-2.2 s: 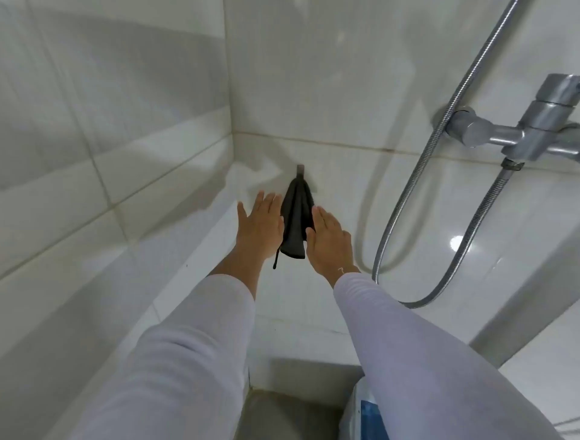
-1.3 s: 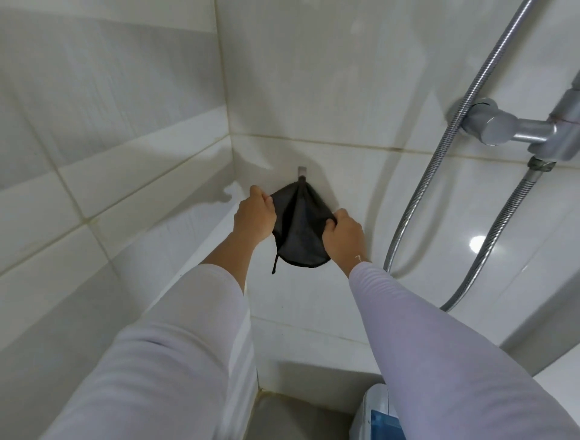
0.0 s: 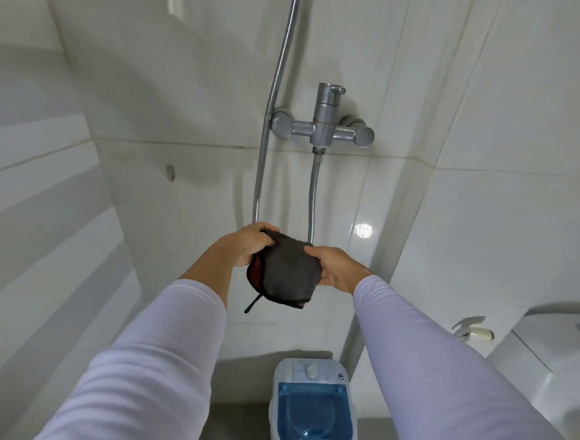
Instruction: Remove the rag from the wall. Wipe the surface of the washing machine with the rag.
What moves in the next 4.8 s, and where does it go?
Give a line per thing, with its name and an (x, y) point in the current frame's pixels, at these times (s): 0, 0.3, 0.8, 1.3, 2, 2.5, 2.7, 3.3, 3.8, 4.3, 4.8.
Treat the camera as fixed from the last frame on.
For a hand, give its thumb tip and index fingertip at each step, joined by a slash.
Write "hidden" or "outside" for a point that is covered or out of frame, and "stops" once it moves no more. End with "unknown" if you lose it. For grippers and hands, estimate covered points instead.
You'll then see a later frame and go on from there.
dark gray rag: (285, 269) (341, 304) (336, 328) (329, 351) (349, 374) (344, 366) (339, 361) (334, 366) (339, 382) (352, 369) (346, 373)
left hand: (270, 244)/(281, 233) (338, 282)/(320, 267) (329, 319)/(323, 316) (325, 329)/(323, 346) (327, 370)/(329, 377) (317, 409)/(310, 387) stops
right hand: (303, 249)/(301, 253) (347, 275)/(354, 265) (343, 321)/(348, 325) (332, 337)/(329, 342) (347, 379)/(349, 362) (351, 371)/(344, 359) (346, 366)/(339, 354) (343, 369)/(331, 361) (346, 384)/(335, 380) (361, 376)/(349, 363) (353, 379)/(345, 368)

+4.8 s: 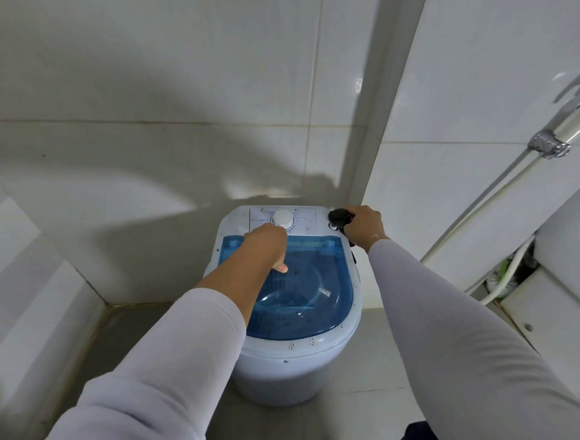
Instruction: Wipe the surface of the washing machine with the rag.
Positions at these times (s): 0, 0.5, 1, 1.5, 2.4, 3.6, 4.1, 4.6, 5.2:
dark gray rag: (340, 219) (351, 252) (362, 285) (358, 270) (355, 311) (276, 345) (259, 344) (271, 320) (245, 333)
left hand: (286, 269)/(274, 243) (287, 267)/(272, 244) (284, 265)/(275, 247) (269, 293)/(259, 266) (270, 293)/(262, 252) (256, 291)/(239, 246) (239, 304)/(221, 253) (222, 328)/(180, 286) (239, 347)/(191, 291)
right hand: (351, 225)/(338, 213) (355, 258)/(342, 248) (356, 294)/(349, 283) (367, 277)/(352, 264) (364, 323)/(352, 305) (287, 363)/(272, 335) (263, 351)/(264, 334) (290, 321)/(249, 315) (268, 331)/(228, 348)

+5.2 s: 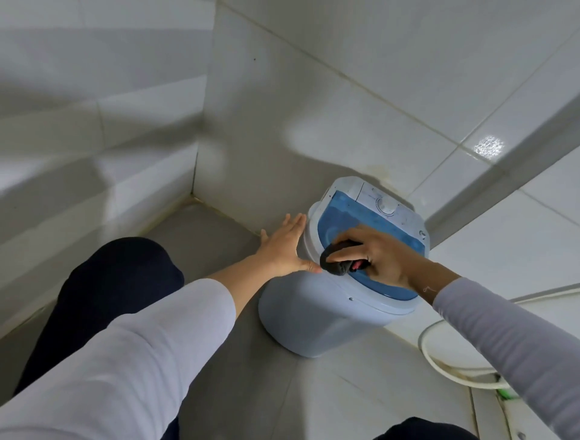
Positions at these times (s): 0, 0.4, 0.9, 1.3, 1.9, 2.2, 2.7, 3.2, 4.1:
dark gray rag: (342, 259) (343, 262) (334, 260) (315, 230) (334, 194) (319, 211) (328, 196) (355, 166) (342, 183)
left hand: (322, 268)/(302, 211) (322, 269)/(305, 212) (322, 269)/(304, 214) (322, 269)/(308, 218) (319, 232)/(300, 198) (320, 235)/(301, 201) (321, 235)/(313, 209) (322, 234)/(312, 204) (325, 227)/(324, 192)
right hand: (358, 268)/(327, 260) (343, 283)/(331, 263) (347, 266)/(327, 262) (329, 234)/(312, 232) (342, 196)/(326, 192) (333, 213)/(317, 215) (341, 199)/(324, 201) (363, 168)/(350, 163) (350, 188)/(333, 182)

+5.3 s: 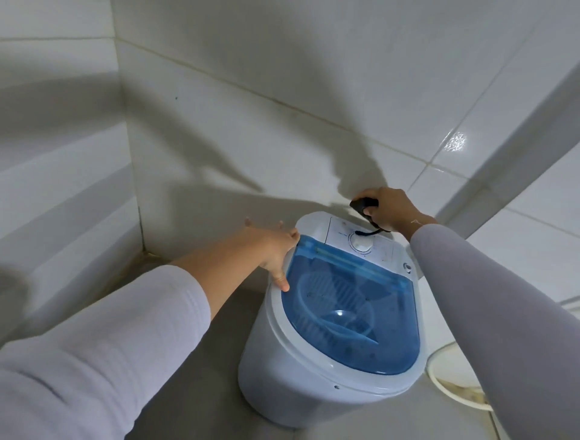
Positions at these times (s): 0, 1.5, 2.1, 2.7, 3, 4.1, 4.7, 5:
dark gray rag: (364, 206) (340, 227) (351, 223) (360, 224) (369, 227) (380, 252) (386, 244) (370, 230)
right hand: (371, 208)/(354, 200) (357, 227)/(335, 223) (369, 218)/(345, 226) (374, 224)/(348, 221) (380, 229)/(357, 224) (378, 252)/(374, 247) (395, 249)/(375, 237) (376, 232)/(363, 224)

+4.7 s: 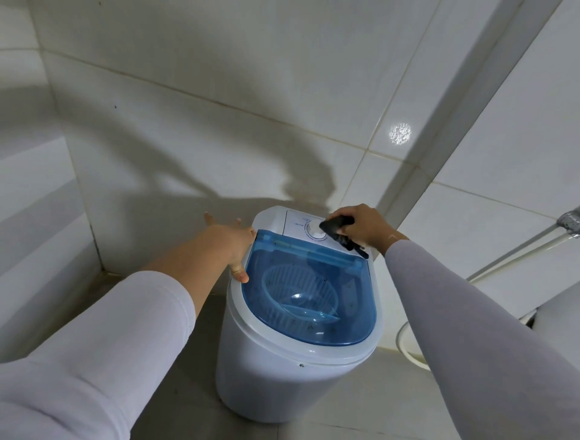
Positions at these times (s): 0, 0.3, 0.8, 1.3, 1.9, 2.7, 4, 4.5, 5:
dark gray rag: (337, 227) (322, 217) (324, 232) (338, 234) (280, 201) (267, 218) (284, 240) (321, 251) (363, 261)
left hand: (242, 282)/(251, 231) (243, 282)/(251, 230) (242, 283)/(250, 232) (243, 282)/(252, 231) (249, 300)/(242, 248) (249, 305)/(241, 252) stops
right hand: (345, 231)/(326, 223) (327, 217)/(315, 212) (337, 233)/(312, 232) (351, 233)/(329, 227) (286, 207)/(274, 192) (266, 229)/(266, 201) (299, 250)/(277, 232) (335, 263)/(315, 243) (373, 272)/(354, 255)

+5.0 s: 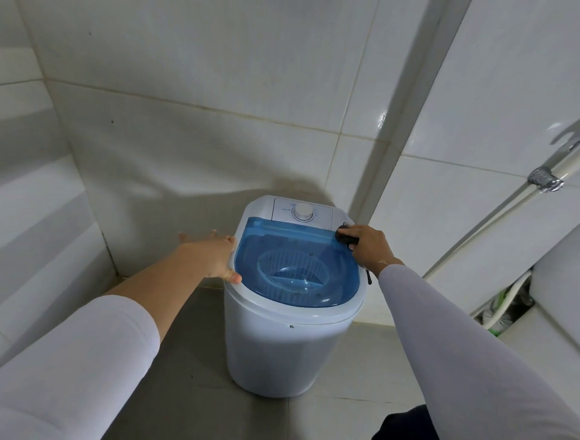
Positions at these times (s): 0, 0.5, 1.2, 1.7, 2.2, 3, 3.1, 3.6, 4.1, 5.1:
dark gray rag: (346, 236) (297, 212) (265, 228) (335, 240) (357, 241) (230, 237) (232, 237) (279, 238) (343, 251) (227, 248)
left hand: (241, 279)/(232, 238) (245, 291)/(234, 246) (246, 291)/(231, 245) (245, 291)/(231, 248) (246, 290)/(227, 259) (247, 287)/(229, 246) (247, 287)/(228, 246) (246, 288)/(227, 247) (245, 286)/(225, 248) (253, 290)/(224, 253)
right hand: (356, 244)/(338, 231) (310, 214)/(290, 211) (279, 229)/(257, 223) (346, 246)/(328, 234) (362, 242)/(348, 240) (246, 242)/(222, 235) (248, 242)/(225, 233) (294, 246)/(271, 233) (354, 260)/(333, 246) (241, 250)/(221, 242)

